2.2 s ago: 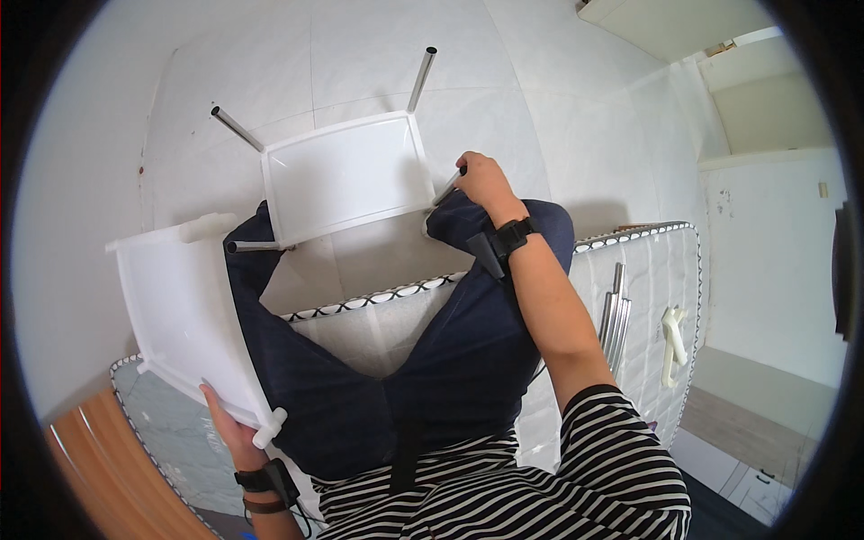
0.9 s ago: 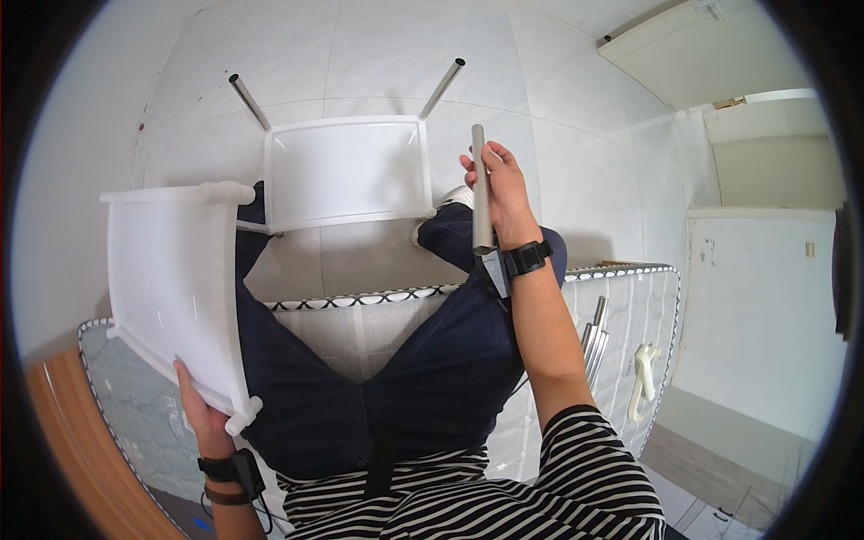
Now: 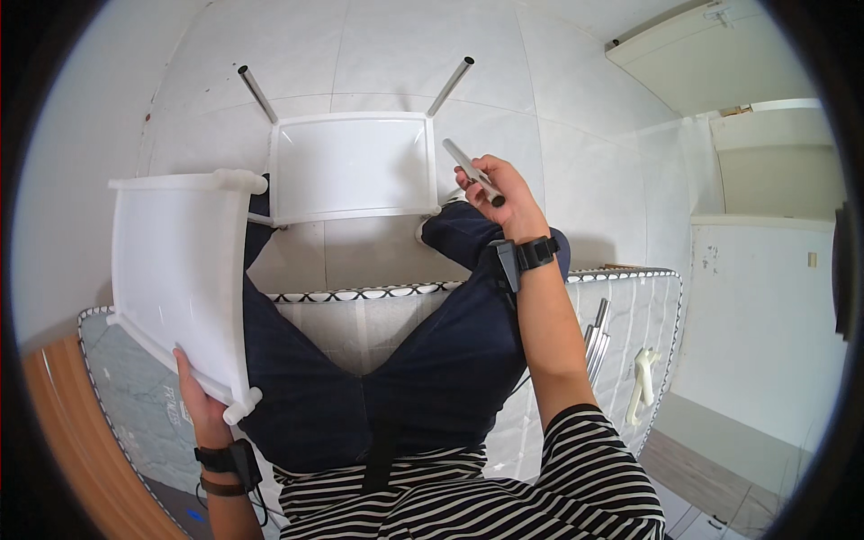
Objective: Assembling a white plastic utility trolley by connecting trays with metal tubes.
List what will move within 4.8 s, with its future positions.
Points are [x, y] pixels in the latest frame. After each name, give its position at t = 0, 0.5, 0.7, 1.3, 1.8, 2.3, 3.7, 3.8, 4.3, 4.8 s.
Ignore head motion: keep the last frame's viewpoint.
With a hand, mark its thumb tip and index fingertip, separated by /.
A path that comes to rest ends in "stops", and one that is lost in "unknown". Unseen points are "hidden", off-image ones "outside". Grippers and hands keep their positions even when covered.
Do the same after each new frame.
white plastic tray: [182, 281] [185, 281] [186, 281] [187, 283] [188, 283] [190, 283] [193, 279] [192, 280] [172, 229] [311, 88]
metal tube: [474, 173] [455, 198] [461, 209] [462, 210] [462, 213] [459, 206] [461, 199] stops
left hand: [178, 349]/[197, 334] [179, 349]/[197, 335] [180, 350]/[198, 335] [181, 349]/[198, 335] [180, 349]/[198, 335] [181, 348]/[198, 334] [175, 349]/[194, 332] [174, 349]/[193, 331] [164, 312]/[177, 296] [297, 181]/[286, 189]
right hand: [473, 161]/[467, 164] [457, 209]/[459, 197] [462, 217]/[463, 211] [472, 215]/[473, 216] [474, 212]/[477, 215] [473, 206]/[476, 200] [477, 168]/[489, 157] [484, 159]/[496, 150] [366, 237]/[360, 205] [433, 171]/[439, 129]

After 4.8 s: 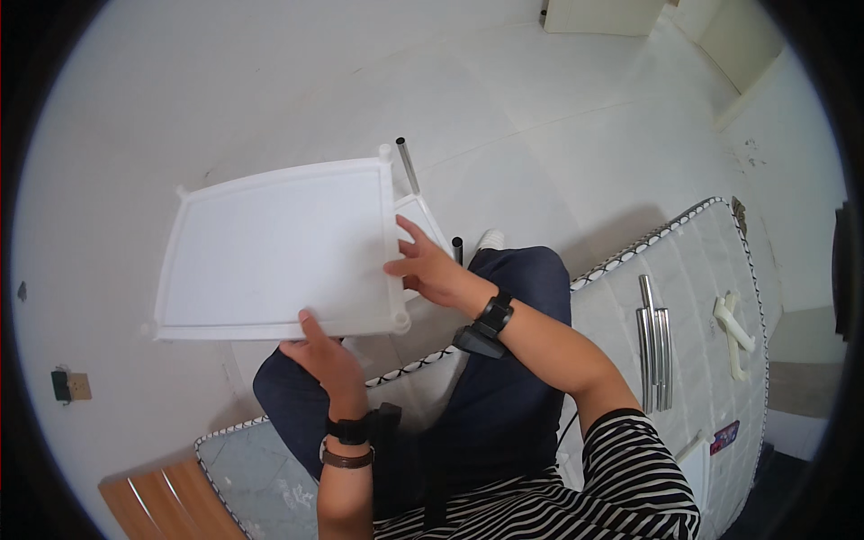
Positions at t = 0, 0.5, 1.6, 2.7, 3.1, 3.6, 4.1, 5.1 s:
white plastic tray: [281, 251] [319, 241] [307, 273] [294, 318] [311, 347] [317, 353] [324, 359] [318, 340]
left hand: [300, 313]/[302, 318] [201, 355]/[192, 356] [200, 367]/[186, 342] [237, 441]/[205, 412] [222, 438]/[233, 420] [277, 436]/[261, 430] [289, 435]/[270, 430] [288, 423]/[275, 425]
right hand: [391, 263]/[393, 222] [426, 212]/[421, 189] [449, 190]/[427, 193] [466, 179]/[423, 194] [463, 196]/[428, 199] [431, 210]/[414, 217] [428, 206]/[419, 211] [402, 204]/[402, 215]

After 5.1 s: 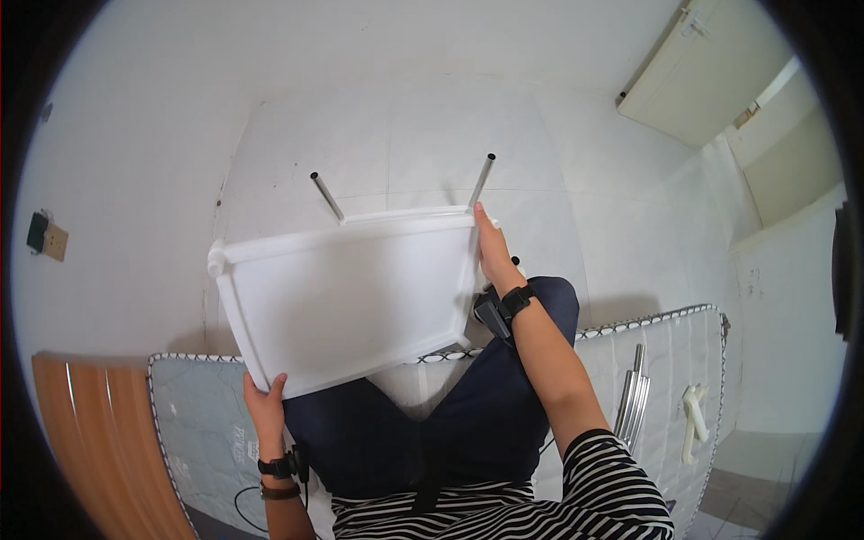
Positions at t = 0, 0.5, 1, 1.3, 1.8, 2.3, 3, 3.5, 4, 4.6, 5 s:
white plastic tray: [351, 300] [349, 262] [427, 192] [438, 176] [427, 156] [422, 164] [424, 172] [416, 170] [415, 174] [424, 176] [422, 214]
left hand: [281, 374]/[265, 372] [256, 349]/[244, 343] [273, 231]/[277, 226] [272, 198]/[278, 200] [251, 159]/[260, 164] [255, 171]/[264, 175] [255, 179]/[264, 185] [250, 183]/[259, 187] [252, 186]/[258, 190] [248, 194]/[256, 198] [280, 248]/[277, 240]
right hand: [478, 207]/[466, 216] [451, 273]/[448, 264] [545, 207]/[525, 193] [560, 190]/[540, 172] [562, 172]/[533, 163] [557, 173]/[532, 165] [549, 180]/[526, 173] [547, 174]/[527, 170] [549, 174]/[526, 170] [550, 177]/[527, 176] [540, 198]/[522, 212]

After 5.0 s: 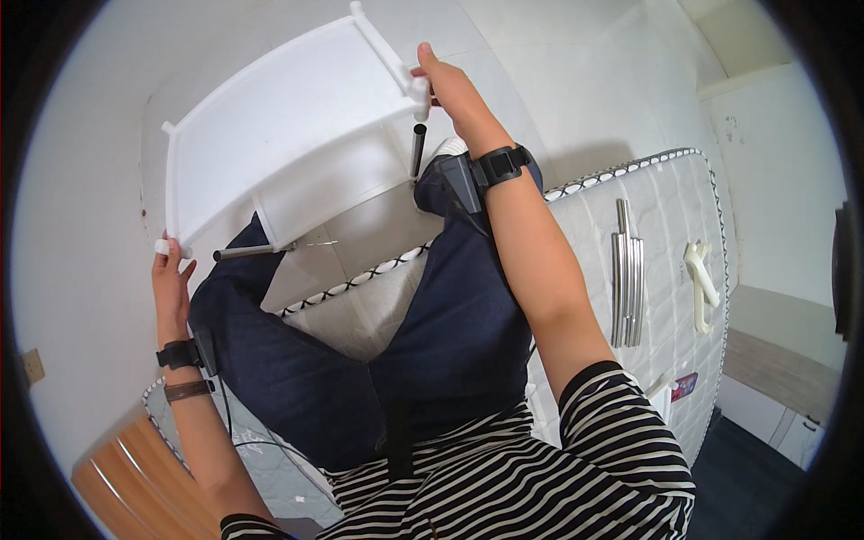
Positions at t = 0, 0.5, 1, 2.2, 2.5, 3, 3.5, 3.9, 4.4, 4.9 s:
white plastic tray: [283, 128] [285, 130] [277, 133] [267, 138] stops
left hand: [169, 240]/[170, 232] [203, 246]/[197, 234] [221, 257]/[211, 239] [223, 253]/[220, 241] stops
right hand: [419, 50]/[411, 76] [401, 107]/[420, 93] [430, 139]/[428, 119] [415, 110]/[426, 107] [416, 112]/[426, 107] [426, 99]/[426, 109] [427, 97]/[423, 109] [421, 100]/[421, 107] stops

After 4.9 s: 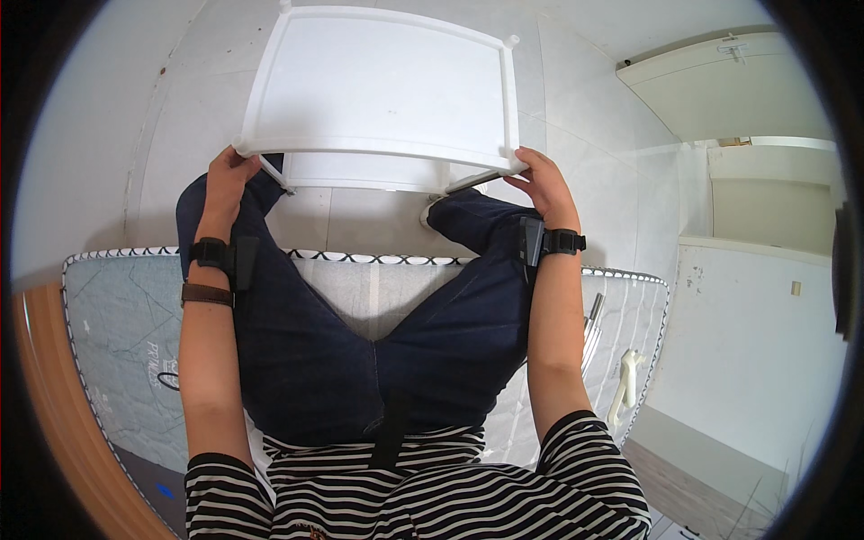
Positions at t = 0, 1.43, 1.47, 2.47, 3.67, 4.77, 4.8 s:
white plastic tray: [386, 85] [386, 85] [386, 85] [390, 76] [396, 64] [419, 76] [426, 77]
left hand: [256, 157]/[255, 145] [255, 147]/[249, 135] [255, 148]/[249, 137] [242, 135]/[245, 131] [228, 105]/[230, 102] [251, 112]/[252, 106] [258, 112]/[259, 107]
right hand: [520, 150]/[514, 150] [525, 152]/[518, 152] [524, 152]/[518, 152] [527, 143]/[522, 141] [511, 146]/[507, 134] [513, 160]/[517, 153] [518, 161]/[520, 156]

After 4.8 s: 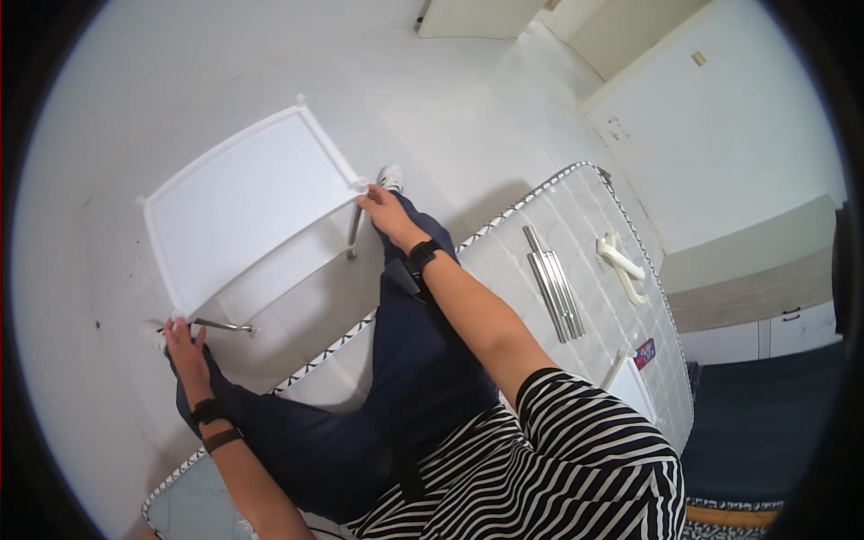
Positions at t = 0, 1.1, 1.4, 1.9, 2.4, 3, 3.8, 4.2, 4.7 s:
white plastic tray: [248, 205] [249, 229] [245, 230] [245, 229] [242, 232] [237, 230] [243, 228] [248, 225] [248, 222]
metal tube: hidden hidden hidden [530, 224] [423, 163] [417, 160] [391, 157] [376, 164] [383, 166]
left hand: [174, 323]/[173, 316] [179, 345]/[176, 338] [191, 342]/[175, 328] stops
right hand: [359, 199]/[361, 191] [378, 211]/[386, 202] [513, 256]/[523, 253] [538, 210]/[543, 200] [453, 145]/[457, 125] [448, 133]/[450, 117] [396, 136]/[402, 133] [370, 154]/[382, 133] [379, 156]/[390, 137]

